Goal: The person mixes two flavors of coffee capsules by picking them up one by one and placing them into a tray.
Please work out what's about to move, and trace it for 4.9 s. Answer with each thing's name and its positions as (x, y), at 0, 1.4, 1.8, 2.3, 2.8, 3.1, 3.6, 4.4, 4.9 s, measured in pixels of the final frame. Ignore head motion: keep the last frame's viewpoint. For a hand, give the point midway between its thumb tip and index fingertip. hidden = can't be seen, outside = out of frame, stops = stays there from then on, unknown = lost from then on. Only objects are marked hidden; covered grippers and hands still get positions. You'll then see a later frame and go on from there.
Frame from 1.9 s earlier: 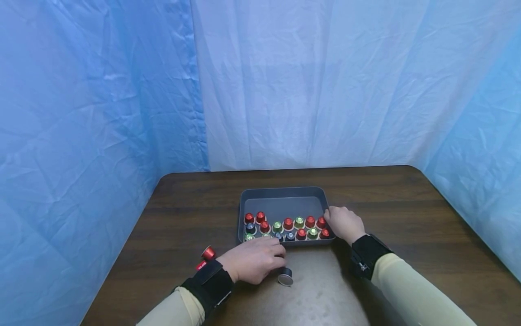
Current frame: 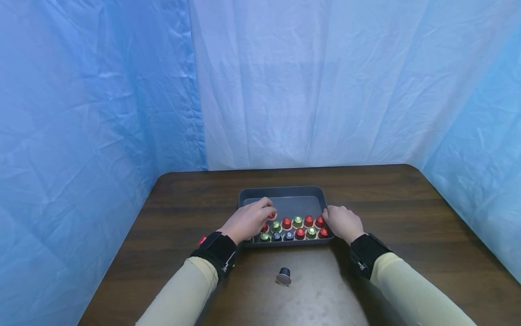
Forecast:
left hand: (271, 219) (272, 224) (280, 233) (290, 250) (297, 269) (293, 273) (286, 274) (285, 271) (289, 248)

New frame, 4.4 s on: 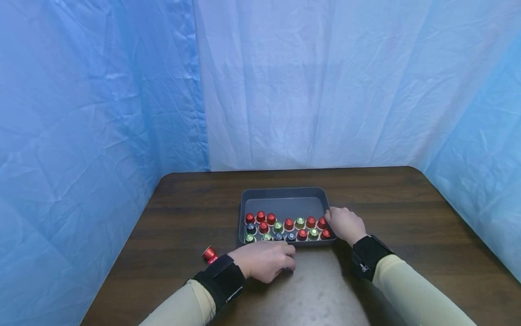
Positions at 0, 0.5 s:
left hand: (287, 271) (291, 248)

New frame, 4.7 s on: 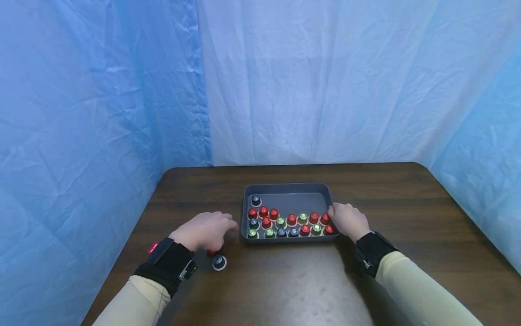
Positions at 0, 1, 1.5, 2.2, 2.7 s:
red coffee capsule: (212, 251) (217, 244) (226, 229) (238, 213) (245, 202)
left hand: (227, 238) (218, 247) (228, 232) (240, 214) (247, 204)

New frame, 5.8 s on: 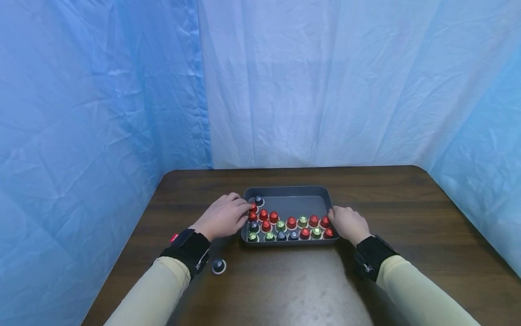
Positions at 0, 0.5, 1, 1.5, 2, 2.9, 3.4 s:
dark blue coffee capsule: (218, 265) (218, 265) (218, 265) (220, 261) (223, 246) (233, 217) (244, 207)

